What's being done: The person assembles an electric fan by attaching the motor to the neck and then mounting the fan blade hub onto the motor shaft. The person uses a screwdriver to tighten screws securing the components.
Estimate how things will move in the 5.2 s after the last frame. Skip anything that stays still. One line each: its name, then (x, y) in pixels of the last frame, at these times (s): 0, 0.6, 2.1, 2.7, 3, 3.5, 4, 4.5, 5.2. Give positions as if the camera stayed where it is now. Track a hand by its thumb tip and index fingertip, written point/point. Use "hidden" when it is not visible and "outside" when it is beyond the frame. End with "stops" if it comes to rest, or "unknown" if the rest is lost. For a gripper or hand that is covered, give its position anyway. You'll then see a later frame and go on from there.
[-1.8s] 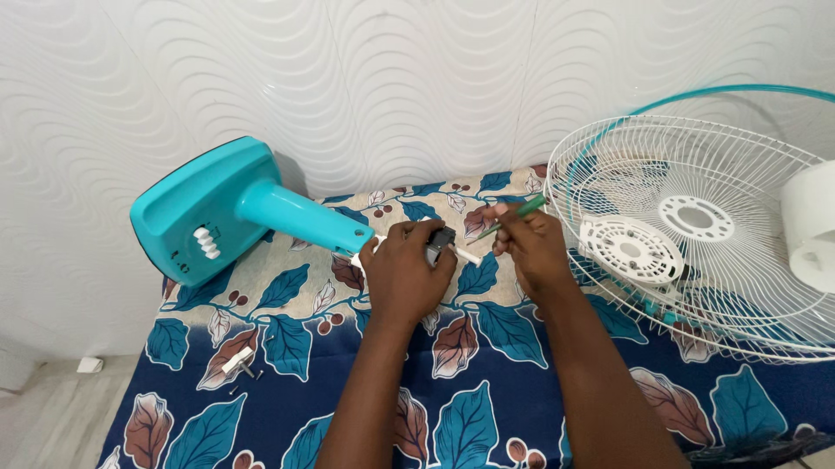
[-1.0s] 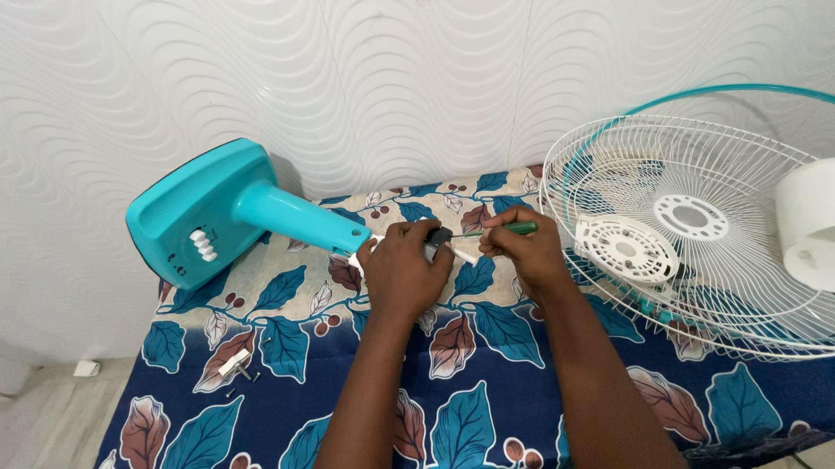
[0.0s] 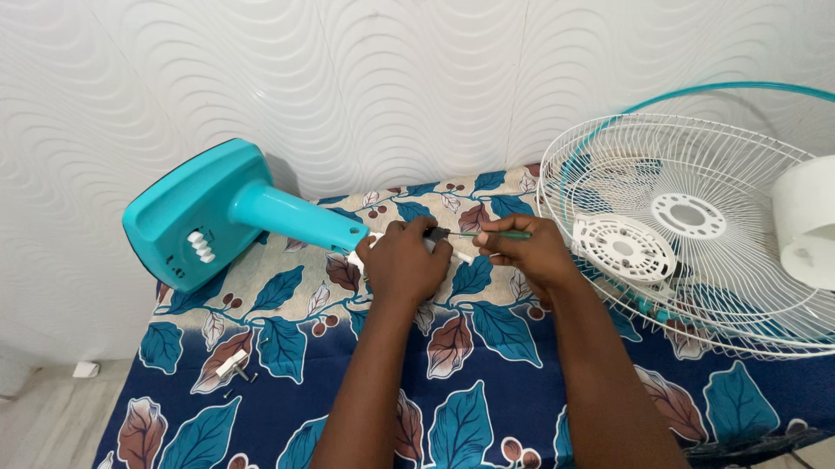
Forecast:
green-handled screwdriver: (496, 234) (481, 242) (476, 240) (472, 245) (478, 269) (485, 299) (491, 300) (495, 300) (501, 300)
grey metal fan motor: (431, 242) (429, 241) (430, 241) (429, 242) (429, 243) (433, 243) (437, 240) (425, 274) (425, 274)
left hand: (443, 243)/(430, 225) (442, 242)/(429, 225) (441, 242)/(428, 223) (443, 242)/(430, 223) (442, 242)/(429, 224) (447, 236)/(428, 222) (450, 233)/(430, 220) (608, 263)/(601, 245) (604, 272)/(602, 256)
right hand: (483, 241)/(485, 232) (478, 235)/(482, 249) (465, 241)/(472, 236) (465, 235)/(469, 226) (468, 237)/(482, 245) (477, 255)/(487, 252) (481, 247)/(487, 245) (482, 239)/(494, 227) (482, 243)/(495, 238)

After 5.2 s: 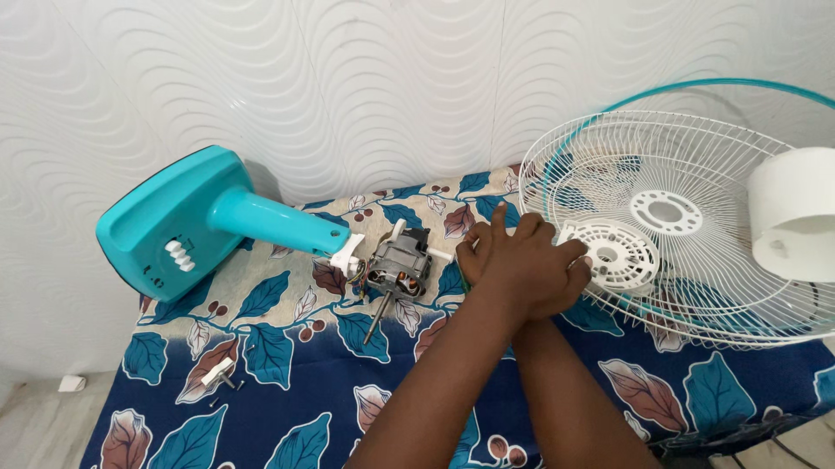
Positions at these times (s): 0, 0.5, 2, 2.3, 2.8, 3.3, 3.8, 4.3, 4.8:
round white slotted motor cover: (607, 255) (605, 257) (618, 239) (578, 215) (462, 246) (447, 254) (441, 252) (445, 276) (443, 289)
teal fan base with neck: (206, 219) (206, 219) (206, 219) (206, 219) (206, 219) (206, 219) (208, 224) (238, 220) (241, 217)
left hand: (581, 266)/(579, 251) (571, 261)/(558, 264) (582, 232)/(578, 196) (539, 214)/(528, 187) (413, 255)/(422, 236) (344, 250)/(338, 257) (357, 255)/(331, 260) (394, 266)/(366, 248) (388, 262)/(368, 251)
right hand: (465, 243)/(477, 237) (484, 243)/(496, 218) (633, 232)/(669, 206) (592, 211)/(609, 185) (481, 256)/(486, 240) (474, 267)/(477, 246) (474, 265)/(471, 241) (475, 256)/(481, 236) (474, 271)/(461, 248)

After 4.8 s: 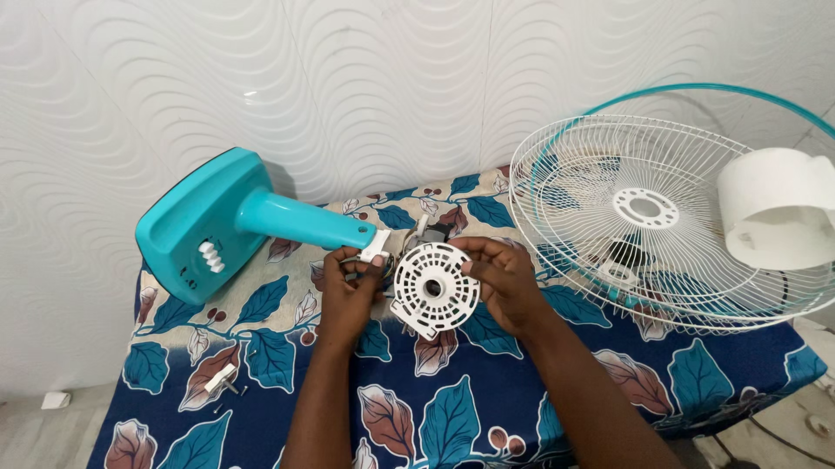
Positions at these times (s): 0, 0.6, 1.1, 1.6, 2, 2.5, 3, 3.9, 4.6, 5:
round white slotted motor cover: (434, 287) (414, 328) (405, 326) (403, 323) (389, 306) (396, 309) (402, 298) (427, 257) (424, 245) (426, 245)
grey metal fan motor: (427, 241) (427, 241) (427, 241) (427, 241) (429, 258) (424, 256) (421, 251) hidden hidden hidden
left hand: (380, 262)/(359, 252) (374, 263)/(358, 253) (354, 256)/(359, 259) (384, 322)/(356, 259) (372, 294)/(358, 277) (380, 285)/(370, 272) (380, 272)/(371, 260) (405, 247)/(389, 226) (424, 267)/(413, 225) (429, 264)/(413, 226)
right hand: (465, 268)/(451, 246) (446, 310)/(435, 287) (426, 334)/(435, 326) (425, 321)/(431, 320) (438, 294)/(454, 243) (432, 287)/(450, 245) (435, 269)/(450, 242) (453, 261)/(449, 248) (476, 234)/(450, 257) (468, 236)/(442, 250)

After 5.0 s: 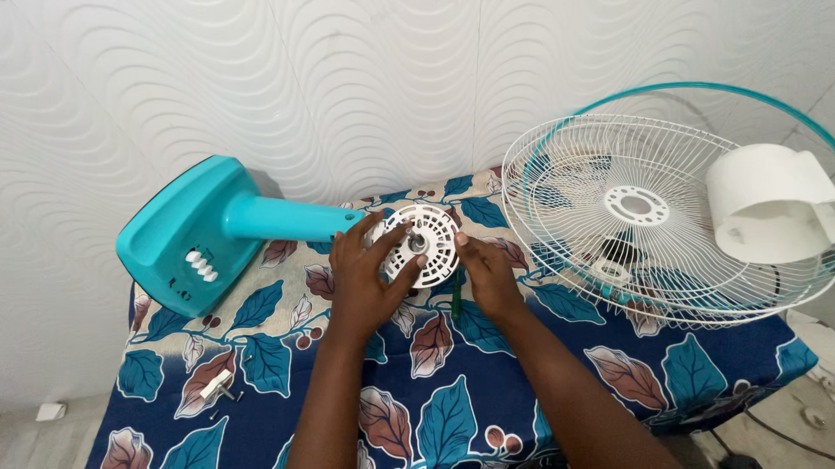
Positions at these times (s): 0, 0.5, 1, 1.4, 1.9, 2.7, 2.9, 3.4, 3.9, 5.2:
small metal screw: (248, 354) (248, 354) (248, 354) (248, 354) (248, 354) (248, 354) (292, 339) (419, 297) (431, 277) hidden
left hand: (424, 263)/(407, 227) (421, 264)/(408, 235) (421, 270)/(410, 243) (427, 271)/(412, 242) (426, 271)/(413, 241) (255, 348)/(237, 345) (256, 352)/(245, 350) (413, 293)/(411, 289) (430, 276)/(431, 270) (440, 265)/(439, 253)
right hand: (462, 235)/(437, 249) (459, 237)/(441, 256) (453, 241)/(439, 261) (453, 243)/(440, 262) (446, 246)/(434, 254) (442, 247)/(440, 246) (443, 247)/(441, 246) (440, 249)/(439, 245) (442, 254)/(438, 246) (451, 253)/(439, 246)

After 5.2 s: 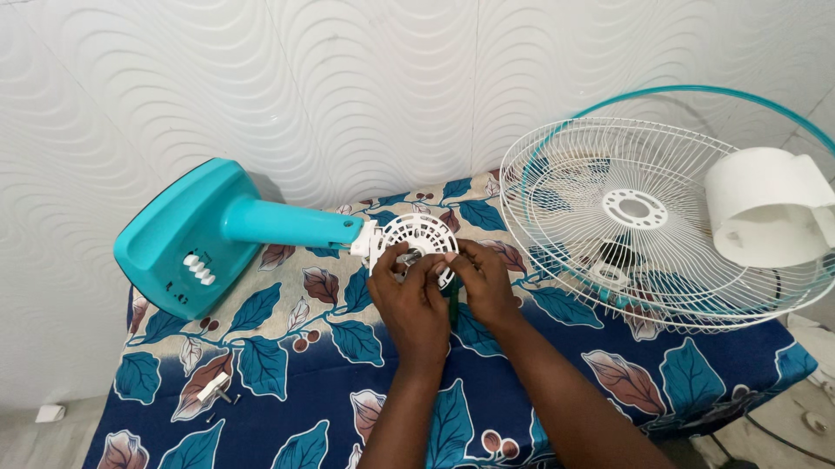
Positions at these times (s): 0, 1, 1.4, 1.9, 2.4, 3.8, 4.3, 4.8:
round white slotted motor cover: (416, 254) (417, 254) (417, 253) (418, 249) (420, 248) (411, 270) (413, 244) (410, 242)
left hand: (439, 268)/(438, 257) (435, 265)/(431, 251) (442, 261)/(434, 253) (441, 250)/(432, 249) (435, 255)/(434, 244) (456, 343)/(441, 337) (421, 275)/(408, 262) (418, 262)/(406, 257)
right hand: (450, 256)/(438, 248) (451, 254)/(438, 253) (453, 251)/(441, 260) (453, 246)/(440, 252) (454, 245)/(441, 250) (443, 248)/(441, 250) (458, 269)/(442, 249) (428, 287)/(430, 262)

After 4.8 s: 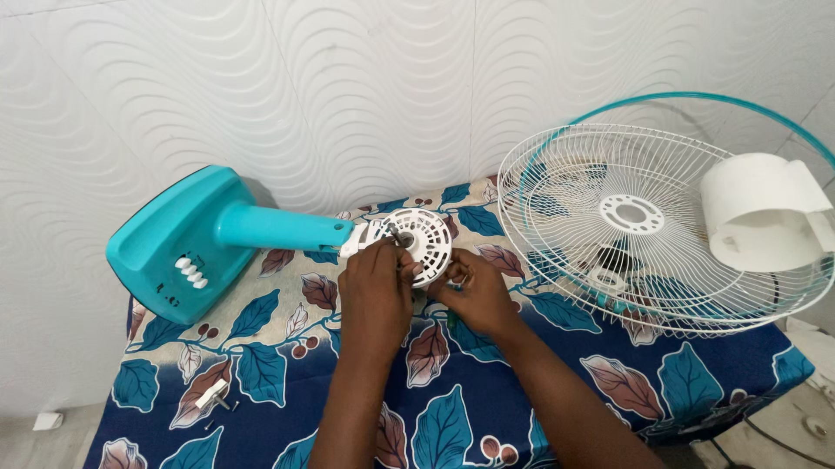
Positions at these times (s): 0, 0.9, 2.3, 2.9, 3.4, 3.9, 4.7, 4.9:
left hand: (417, 266)/(405, 261) (406, 264)/(393, 260) (417, 254)/(432, 240) (422, 245)/(435, 237) (419, 245)/(430, 238) (417, 271)/(429, 234) (427, 267)/(411, 189) (424, 264)/(401, 201)
right hand: (427, 291)/(429, 266) (422, 283)/(432, 229) (433, 284)/(438, 237) stops

